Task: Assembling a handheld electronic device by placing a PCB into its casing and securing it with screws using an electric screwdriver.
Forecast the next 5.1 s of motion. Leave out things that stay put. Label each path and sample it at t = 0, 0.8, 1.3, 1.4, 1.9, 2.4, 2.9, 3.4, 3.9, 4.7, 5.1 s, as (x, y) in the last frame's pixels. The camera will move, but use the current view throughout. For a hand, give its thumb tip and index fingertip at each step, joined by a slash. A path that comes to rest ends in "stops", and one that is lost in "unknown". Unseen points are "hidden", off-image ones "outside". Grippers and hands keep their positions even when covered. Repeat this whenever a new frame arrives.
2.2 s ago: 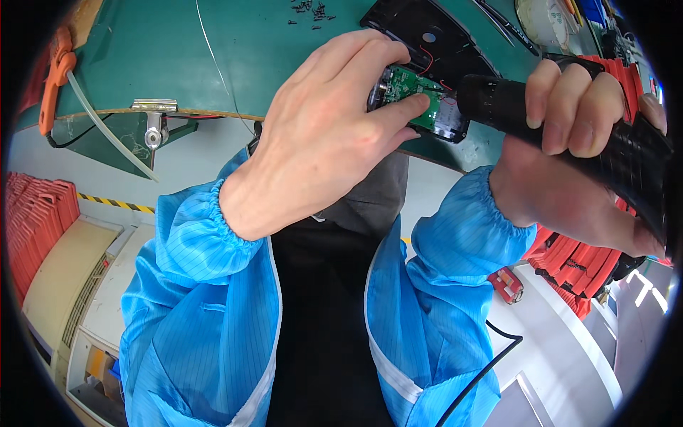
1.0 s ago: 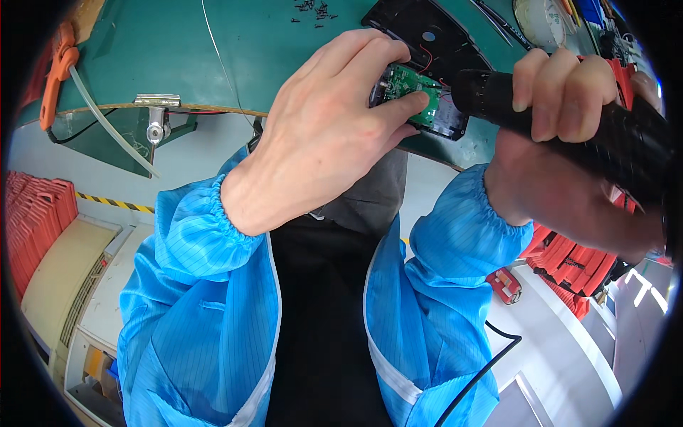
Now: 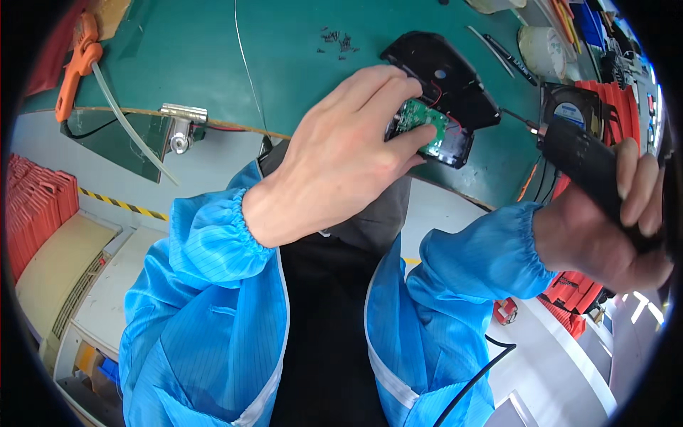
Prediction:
black electric screwdriver: (610, 187) (554, 27) (584, 47) (597, 62) outside (565, 20) (576, 218) (570, 217) (565, 216) (578, 150) (571, 131)
device front casing with green PCB: (429, 131) (425, 130) (423, 128) (423, 128) (415, 120) (421, 126) (426, 128) stops

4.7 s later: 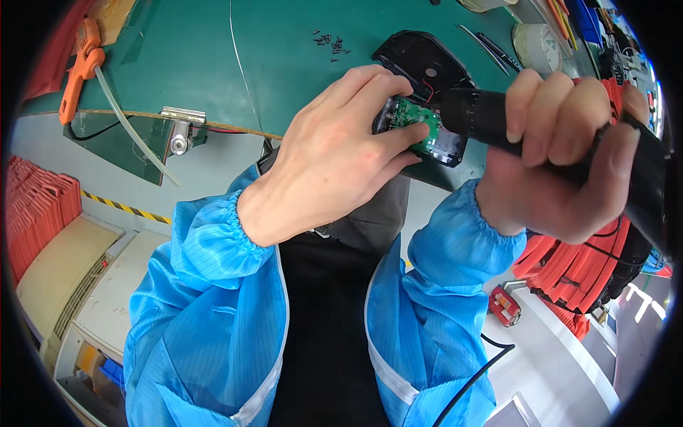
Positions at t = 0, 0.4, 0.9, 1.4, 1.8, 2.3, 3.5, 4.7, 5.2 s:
black electric screwdriver: (566, 139) (552, 117) (541, 103) (568, 127) (500, 18) (569, 198) (555, 200) (573, 160) (564, 155)
device front casing with green PCB: (422, 130) (421, 129) (420, 128) (423, 130) (407, 113) (421, 126) stops
right hand: (629, 162)/(633, 90) (603, 105)/(582, 17) (564, 62)/outside unknown

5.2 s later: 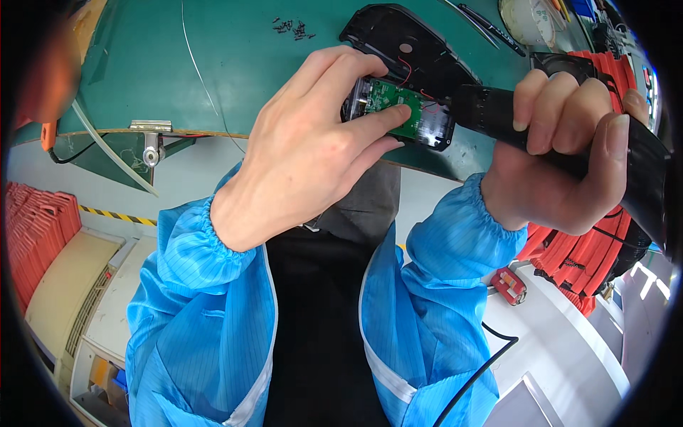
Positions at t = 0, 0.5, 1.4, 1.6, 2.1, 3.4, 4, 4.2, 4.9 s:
black electric screwdriver: (568, 137) (564, 134) outside outside outside (610, 173) (601, 235) (588, 225) (581, 221)
device front casing with green PCB: (399, 112) (392, 110) (376, 104) (376, 104) (376, 104) (376, 104) (401, 113) stops
right hand: (608, 150)/(620, 97) (608, 134)/(615, 74) unknown

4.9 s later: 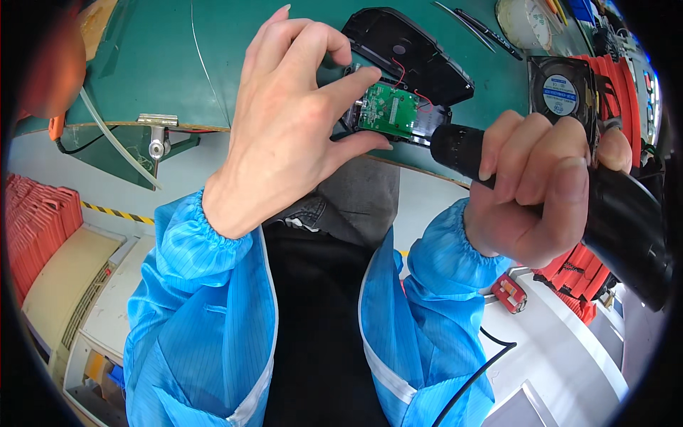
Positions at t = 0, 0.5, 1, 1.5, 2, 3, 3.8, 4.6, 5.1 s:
black electric screwdriver: (555, 184) (557, 187) (593, 201) (570, 30) (568, 11) outside stops
device front casing with green PCB: (396, 112) (396, 112) (394, 113) (404, 113) (400, 111) (366, 155) (355, 101) (317, 85) (332, 77)
black device back cover: (409, 54) (409, 54) (409, 54) (409, 54) (406, 64) (384, 156) (381, 79) (339, 88) (320, 87)
small green battery: hidden hidden hidden hidden hidden hidden hidden (378, 128) (330, 123)
left hand: (349, 136)/(369, 75) (349, 136)/(373, 77) (349, 136)/(367, 74) (356, 139)/(371, 73) (355, 138)/(361, 75) (402, 238)/(410, 112) (359, 93)/(385, 51) (317, 101)/(350, 43) (380, 180)/(322, 22)
right hand: (570, 192)/(609, 141) (580, 207)/(622, 153) (648, 230)/(647, 203) unknown

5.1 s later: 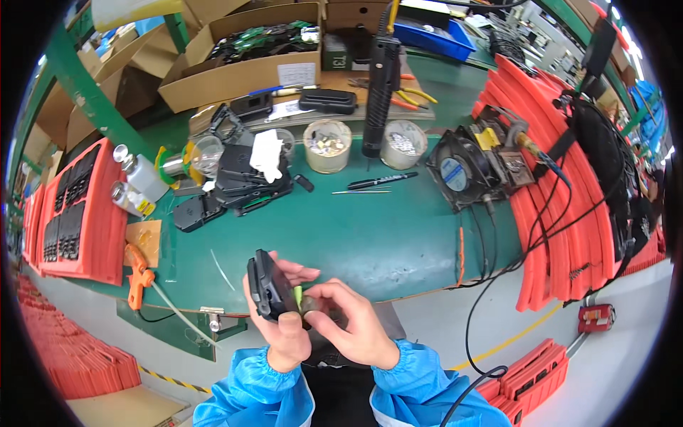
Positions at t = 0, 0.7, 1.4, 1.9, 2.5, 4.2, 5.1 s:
device front casing with green PCB: (265, 288) (278, 273) (338, 254) (343, 262) (350, 257) (351, 258) (357, 313)
black device back cover: (280, 285) (289, 270) (320, 217) (320, 227) (326, 223) (326, 223) (371, 294)
left hand: (289, 317)/(271, 252) (308, 288)/(284, 242) (352, 307)/(315, 225) (352, 313)/(315, 232) (356, 314)/(318, 229) (357, 314)/(319, 229) (369, 332)/(335, 279)
right hand: (311, 316)/(309, 296) (312, 321)/(312, 297) (337, 269)/(336, 236) (342, 278)/(338, 242) (349, 275)/(343, 241) (350, 276)/(344, 243) (352, 347)/(350, 323)

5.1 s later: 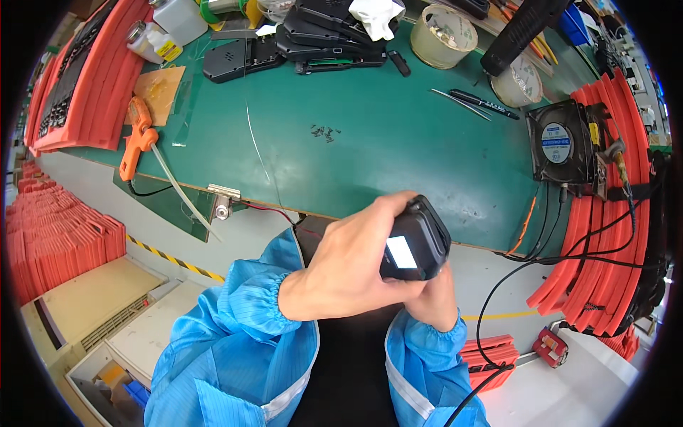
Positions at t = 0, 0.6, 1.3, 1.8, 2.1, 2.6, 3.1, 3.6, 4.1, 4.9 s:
device front casing with green PCB: (409, 243) (413, 262) (395, 234) (385, 200) (378, 194) (394, 191) (402, 198) (418, 207) (402, 203) (394, 200)
black device back cover: (435, 228) (444, 252) (423, 227) (402, 199) (412, 178) (421, 159) (421, 167) (415, 172) (415, 172) (398, 194)
left hand: (416, 273)/(410, 197) (420, 301)/(431, 229) (416, 289)/(421, 193) (413, 231)/(401, 141) (398, 222)/(384, 146) (381, 222)/(361, 152) (398, 226)/(402, 175) (402, 189)/(401, 180) (388, 194)/(386, 179) (354, 217)/(347, 183)
right hand: (381, 279)/(390, 250) (377, 292)/(393, 259) (397, 291)/(412, 264) (394, 262)/(431, 238) (415, 221)/(436, 211) (442, 189)/(451, 182) (439, 191)/(445, 179) (446, 201)/(440, 181) (448, 200)/(442, 183) (417, 233)/(429, 209)

